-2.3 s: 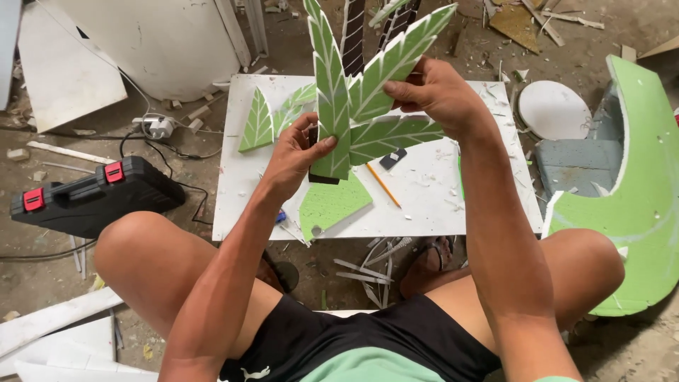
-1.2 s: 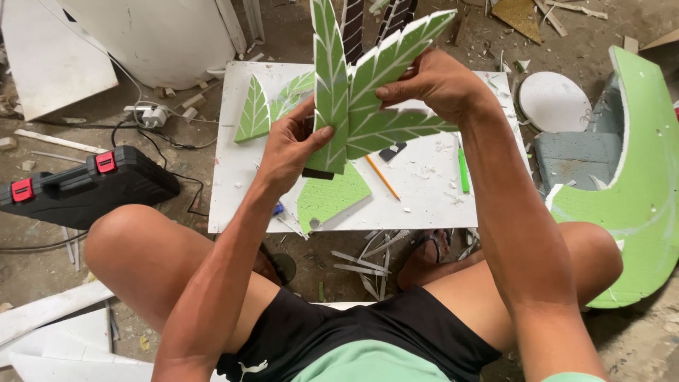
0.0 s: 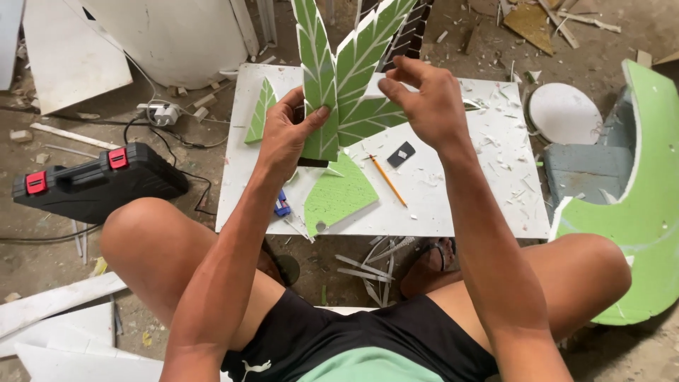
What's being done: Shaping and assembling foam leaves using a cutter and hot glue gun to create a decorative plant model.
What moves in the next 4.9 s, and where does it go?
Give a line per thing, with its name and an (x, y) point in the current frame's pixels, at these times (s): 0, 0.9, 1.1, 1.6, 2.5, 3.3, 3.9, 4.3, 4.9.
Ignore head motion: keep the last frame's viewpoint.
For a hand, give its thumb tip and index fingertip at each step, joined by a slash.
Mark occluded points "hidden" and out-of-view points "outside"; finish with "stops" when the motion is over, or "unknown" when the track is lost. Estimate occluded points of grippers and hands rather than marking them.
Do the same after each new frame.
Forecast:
foam leaf assembly with stem: (320, 98) (323, 103) (321, 102) (321, 100) (331, 103) (324, 102) (327, 101) (313, 97) (336, 123)
single green and white foam leaf: (366, 48) (371, 55) (368, 54) (360, 47) (382, 47) (374, 51) (373, 50) (353, 48) (411, 116)
left hand: (329, 116)/(325, 92) (335, 117)/(329, 91) (333, 119)/(327, 92) (332, 106)/(323, 89) (344, 124)/(338, 95) (337, 119)/(330, 93) (342, 116)/(333, 91) (326, 103)/(314, 91) (343, 131)/(357, 124)
right hand: (382, 87)/(390, 64) (362, 96)/(363, 79) (364, 98)/(364, 79) (392, 143)/(415, 135) (375, 85)/(381, 65) (361, 87)/(358, 76) (365, 82)/(363, 74) (392, 99)/(403, 87) (457, 185)/(388, 160)

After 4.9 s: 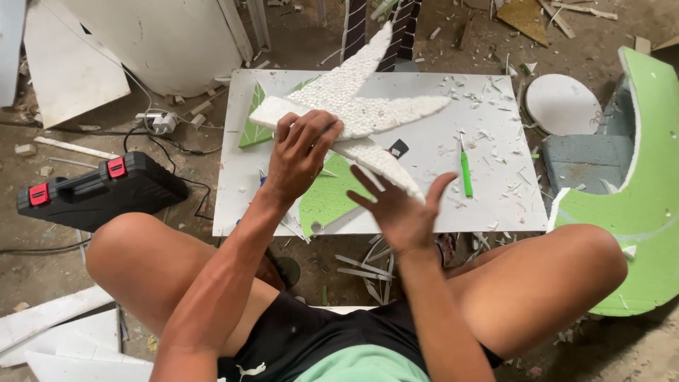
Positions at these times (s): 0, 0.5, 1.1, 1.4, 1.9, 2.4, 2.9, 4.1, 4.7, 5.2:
foam leaf assembly with stem: (324, 122) (346, 130) (340, 142) (327, 144) (299, 139) (283, 138) (281, 135) (288, 129) stops
single green and white foam leaf: (398, 111) (413, 168) (410, 146) (386, 118) (333, 96) (314, 90) (336, 65) (421, 148) stops
green-handled cutter: (466, 170) (466, 170) (466, 170) (466, 170) (466, 170) (466, 170) hidden (462, 165) (346, 152) (333, 153)
left hand: (332, 130)/(344, 122) (360, 170)/(361, 170) (323, 145)/(312, 110) (336, 171)/(331, 162) (327, 160)/(316, 145) (310, 154)/(299, 140) (306, 150)/(294, 138) (314, 147)/(297, 130) (312, 146)/(296, 129) (309, 143)/(296, 129)
right hand: (449, 178)/(380, 157) (388, 179)/(372, 178) (385, 178)/(377, 176) (388, 163)/(370, 127) (339, 138)/(344, 117) (327, 125)/(330, 99) (354, 82)/(349, 65) (465, 168)/(467, 171) (356, 162)/(357, 156) (347, 165)/(345, 149)

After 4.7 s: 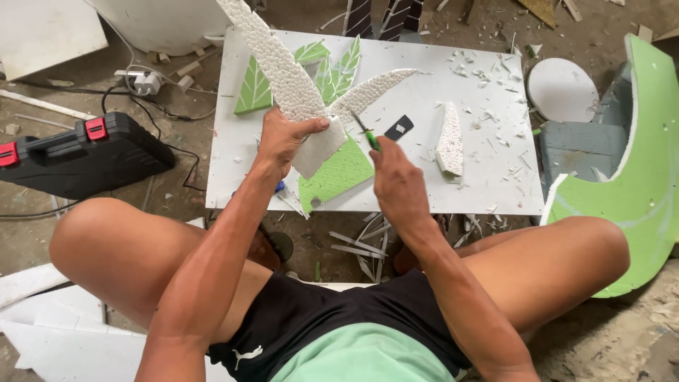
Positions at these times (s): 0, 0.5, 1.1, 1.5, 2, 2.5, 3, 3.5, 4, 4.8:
foam leaf assembly with stem: (302, 103) (302, 102) (304, 102) (302, 102) (304, 101) (302, 103) (310, 102) (309, 98) (301, 91) (292, 82)
single green and white foam leaf: (450, 141) (450, 141) (450, 141) (450, 141) (450, 141) (492, 94) (355, 65) (351, 64) (345, 62) (322, 50)
green-handled cutter: (370, 138) (349, 136) (350, 133) (365, 127) (377, 176) stops
left hand: (329, 128)/(312, 109) (327, 124)/(312, 109) (327, 123)/(310, 103) (326, 127)/(311, 100) (328, 127)/(310, 95) (328, 126)/(310, 103) (336, 127)/(325, 109) (335, 125)/(325, 103) (329, 120)/(316, 98) (325, 99)/(315, 86)
right hand: (376, 149)/(376, 142) (365, 151)/(363, 133) (363, 146)/(363, 132) (378, 141)/(376, 133) (426, 149)/(432, 144) (467, 115)/(484, 118) (359, 86)/(363, 56) (362, 85)/(362, 65) (351, 82)/(357, 57) (341, 92)/(383, 81)

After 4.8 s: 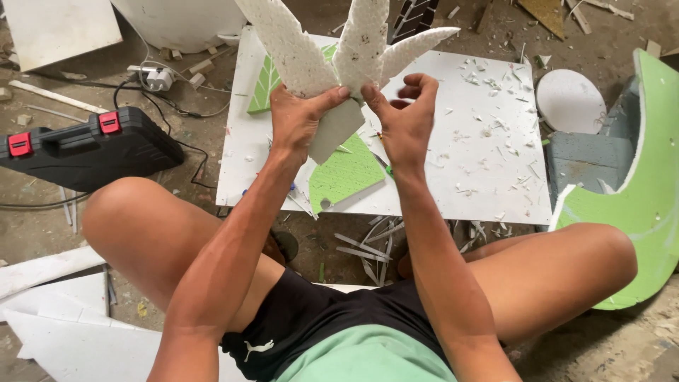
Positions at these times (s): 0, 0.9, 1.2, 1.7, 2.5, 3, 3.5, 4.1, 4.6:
foam leaf assembly with stem: (313, 77) (302, 74) (303, 71) (302, 75) (308, 76) (399, 88) (449, 168) (463, 167) (461, 170)
single green and white foam leaf: (361, 45) (345, 45) (350, 43) (354, 44) (362, 45) (443, 54) (560, 135) (567, 130) (560, 129)
left hand: (346, 96)/(335, 82) (340, 88)/(328, 75) (322, 78)/(311, 64) (331, 95)/(309, 74) (337, 101)/(322, 75) (359, 139)/(363, 90) (460, 238)/(451, 224) (463, 224)/(464, 226) (458, 227)/(463, 225)
right hand: (364, 89)/(403, 80) (364, 93)/(368, 74) (364, 93)/(369, 73) (363, 99)/(366, 84) (371, 95)/(390, 82) (397, 90)/(401, 65) (470, 144)/(455, 110) (462, 154)/(453, 122) (452, 150)/(447, 116)

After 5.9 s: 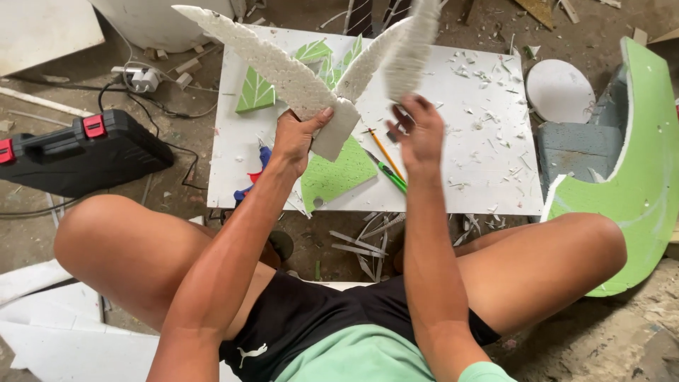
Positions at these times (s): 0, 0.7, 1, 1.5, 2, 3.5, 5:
foam leaf assembly with stem: (315, 101) (274, 80) (241, 72) (203, 69) (244, 84) (283, 104) (290, 106)
single green and white foam leaf: (412, 51) (446, 136) stops
blue hot glue gun: (262, 168) (262, 168) (273, 172) (323, 144) (344, 125) (362, 134) (370, 135)
left hand: (331, 113)/(322, 103) (286, 85)/(278, 81) (260, 87)/(252, 77) (233, 82)/(220, 65) (267, 100)/(256, 85) (307, 125)/(296, 101) (309, 129)/(297, 105)
right hand: (405, 98)/(415, 96) (285, 188)/(293, 181) (248, 189)/(265, 193) (323, 167)/(337, 146) (329, 143)/(334, 125) (363, 136)/(346, 143) (370, 137)/(358, 141)

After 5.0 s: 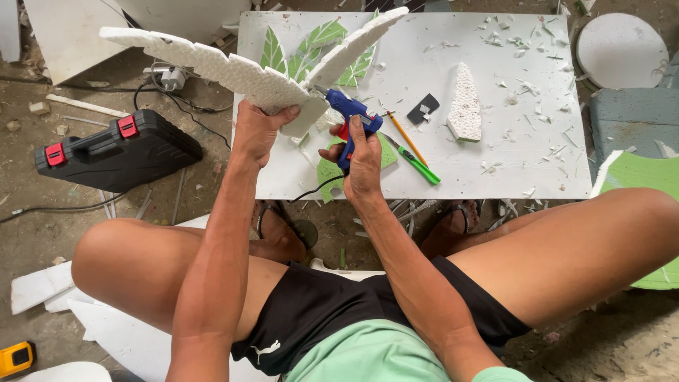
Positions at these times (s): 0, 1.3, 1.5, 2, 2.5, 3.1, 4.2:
foam leaf assembly with stem: (278, 91) (264, 81) (267, 80) (267, 81) (272, 73) (295, 75) (258, 92)
blue hot glue gun: (351, 115) (365, 137) (351, 152) (351, 152) (351, 152) (351, 152) (322, 110)
left hand: (300, 114)/(286, 90) (284, 104)/(268, 86) (289, 103)/(274, 89) (292, 103)/(281, 98) (287, 90)/(282, 84) (306, 94)/(298, 81) (267, 116)/(258, 99)
right hand: (360, 115)/(350, 122) (368, 132)/(357, 154) (374, 127)/(384, 126) (348, 71)/(343, 72) (529, 114)/(524, 107) (361, 156)/(379, 196) (322, 114)/(320, 121)

